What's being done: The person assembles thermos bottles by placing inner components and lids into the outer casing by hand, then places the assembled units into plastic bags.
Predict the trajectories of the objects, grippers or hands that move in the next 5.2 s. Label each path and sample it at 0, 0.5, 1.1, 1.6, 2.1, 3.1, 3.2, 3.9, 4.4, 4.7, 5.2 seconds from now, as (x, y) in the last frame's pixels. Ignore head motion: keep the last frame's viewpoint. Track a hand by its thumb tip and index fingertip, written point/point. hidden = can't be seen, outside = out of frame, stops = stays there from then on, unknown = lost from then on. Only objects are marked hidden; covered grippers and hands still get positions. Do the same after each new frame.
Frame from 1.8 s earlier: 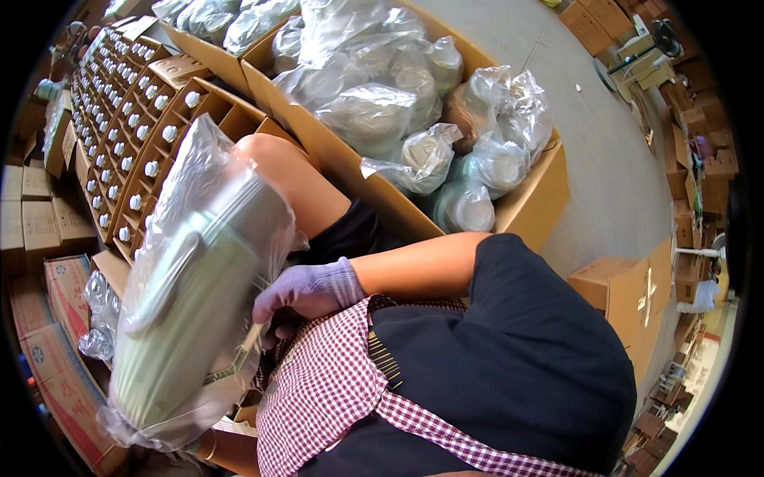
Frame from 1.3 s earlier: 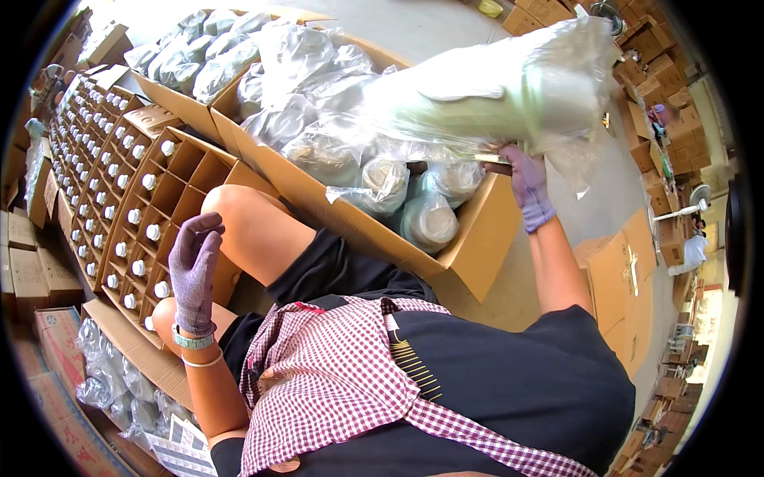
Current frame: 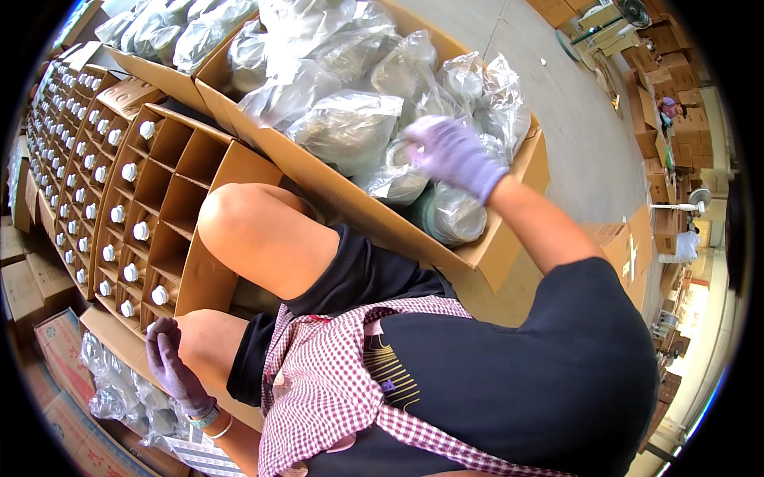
light teal thermos casing: (395, 179) (394, 163) (470, 190) (128, 383) (172, 346) (140, 377) (150, 371) (124, 416) (128, 411) (120, 382) (126, 361)
clear plastic bag: (389, 181) (394, 160) (501, 158) (110, 380) (174, 337) (201, 395) (211, 389) (183, 395) (162, 372) stops
beige round thermos base cap: hidden hidden (555, 118) (72, 416) (114, 312) (96, 349) (101, 343) (83, 376) (122, 252) (103, 263) (38, 291)
left hand: (161, 335)/(168, 321) (177, 360)/(178, 343) (188, 365)/(186, 349) (217, 348)/(177, 333) (234, 365)/(147, 365) (75, 361)/(75, 329) (70, 352)/(79, 306) outside/(129, 449) (140, 456)/(46, 374) unknown
right hand: (417, 155)/(416, 146) (355, 184)/(358, 176) (437, 145)/(403, 135) (236, 332)/(141, 218) (242, 356)/(193, 279) (123, 365)/(106, 332) (126, 363)/(102, 340) (98, 236)/(108, 240) (66, 275)/(66, 266) (44, 277)/(43, 261) (52, 247)/(35, 222)

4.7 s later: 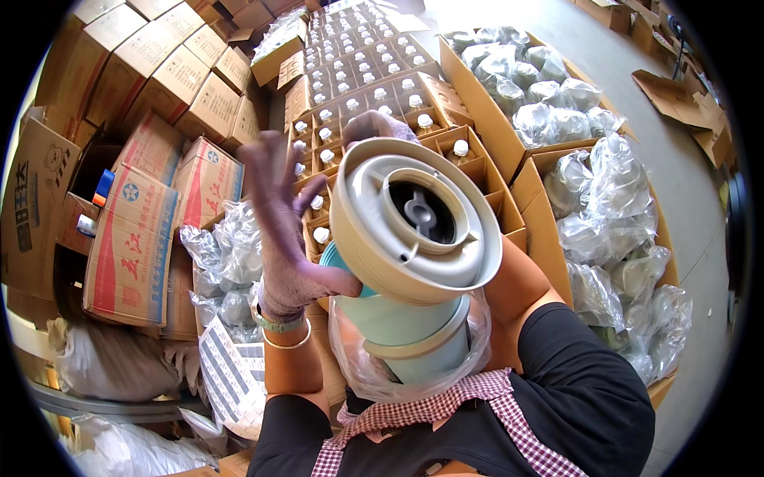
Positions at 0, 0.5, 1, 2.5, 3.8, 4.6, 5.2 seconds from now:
light teal thermos casing: (403, 322) (380, 304) (380, 304) (380, 304) (380, 304) (380, 304) (385, 329)
beige round thermos base cap: (417, 218) (309, 147) (304, 197) (291, 220) (236, 337) (213, 306) (270, 388)
silvery glass thermos liner: hidden hidden hidden (401, 214) (401, 214) (306, 165) (352, 296)
left hand: (359, 307)/(267, 148) (268, 170)/(277, 150) (320, 214)/(305, 200) (318, 245)/(308, 227) (243, 307)/(265, 285) (210, 282)/(219, 231) (226, 295)/(231, 226)
right hand: (348, 154)/(347, 141) (358, 143)/(362, 108) (328, 212)/(304, 162) (300, 221)/(303, 199) (312, 271)/(315, 271) (358, 86)/(358, 69) (399, 276)/(364, 209)

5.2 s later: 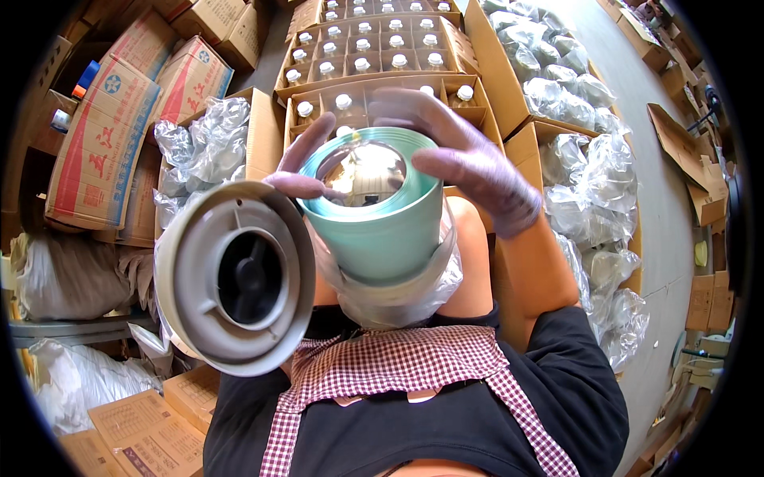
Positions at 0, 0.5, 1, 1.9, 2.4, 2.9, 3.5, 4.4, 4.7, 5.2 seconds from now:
light teal thermos casing: (382, 227) (381, 231) (383, 231) (390, 229) (406, 235) (399, 231) (405, 229) (393, 206) (405, 210) (429, 215)
clear plastic bag: (392, 296) (392, 296) (392, 296) (378, 266) (398, 268) (378, 273) (383, 270) (374, 244) (378, 249) (407, 252)
beige round thermos base cap: (239, 278) (222, 187) (298, 90) (407, 120) (434, 105) (412, 117) (432, 113) (391, 99) (430, 90) (459, 88)
silvery glass thermos liner: (362, 175) (352, 168) (379, 174) hidden hidden hidden hidden hidden hidden hidden
left hand: (212, 154)/(241, 77) (206, 182)/(230, 126) (202, 133)/(240, 87) (385, 162)/(381, 116) (460, 144)/(427, 126) (360, 80)/(404, 102) (387, 102)/(397, 98) (351, 92)/(377, 98) (408, 84)/(407, 86) (438, 104)/(429, 102)
right hand: (421, 163)/(385, 99) (348, 189)/(378, 148) (411, 104)/(387, 87) (450, 131)/(425, 104) (467, 123)/(446, 103) (454, 135)/(435, 103) (464, 112)/(451, 106) (448, 93)/(439, 75) (459, 96)/(447, 83) (511, 112)/(500, 94)

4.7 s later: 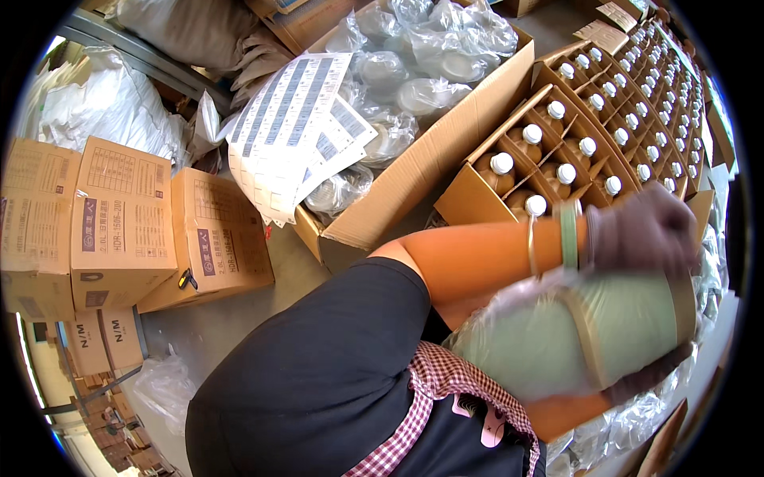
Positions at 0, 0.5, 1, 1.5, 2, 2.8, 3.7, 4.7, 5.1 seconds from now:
light teal thermos casing: (571, 334) (564, 341) (461, 475) (509, 445) outside (482, 447) (433, 356) outside outside
clear plastic bag: (523, 336) (521, 344) (469, 400) (417, 439) (395, 451) (445, 466) (451, 368) outside outside
beige round thermos base cap: (682, 298) (681, 306) outside (629, 409) outside (570, 344) (282, 328) outside hidden
left hand: (685, 282)/(678, 271) (677, 324)/(670, 298) (573, 406)/(565, 398) (485, 423)/(528, 374) (428, 394)/(489, 365) (410, 345)/(427, 317) (327, 309)/(357, 231) (582, 392)/(592, 384) (542, 310)/(557, 305)
right hand: (684, 333)/(686, 302) (670, 351)/(678, 327) outside (642, 382)/(644, 377) outside (570, 426)/(582, 400) (480, 358)/(463, 338) outside (464, 426)/(468, 422)

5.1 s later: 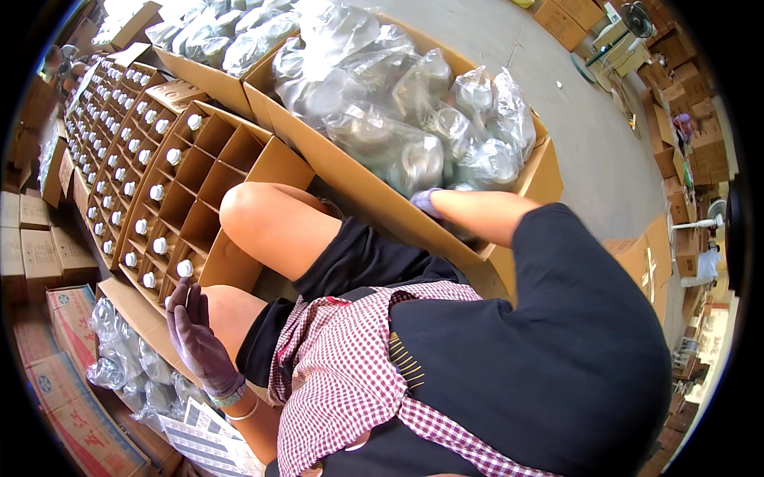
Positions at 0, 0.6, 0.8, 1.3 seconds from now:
light teal thermos casing: (460, 197) (404, 174) stops
clear plastic bag: (460, 191) (403, 169) stops
bagged olive green thermos: (394, 149) (369, 136) (367, 144) (385, 49)
left hand: (174, 312)/(181, 284) (149, 357)/(153, 335) (151, 360)/(152, 338) (183, 329)/(185, 305)
right hand: (416, 222)/(415, 217) (381, 185)/(370, 180) (367, 209)/(352, 201) (461, 8)/outside

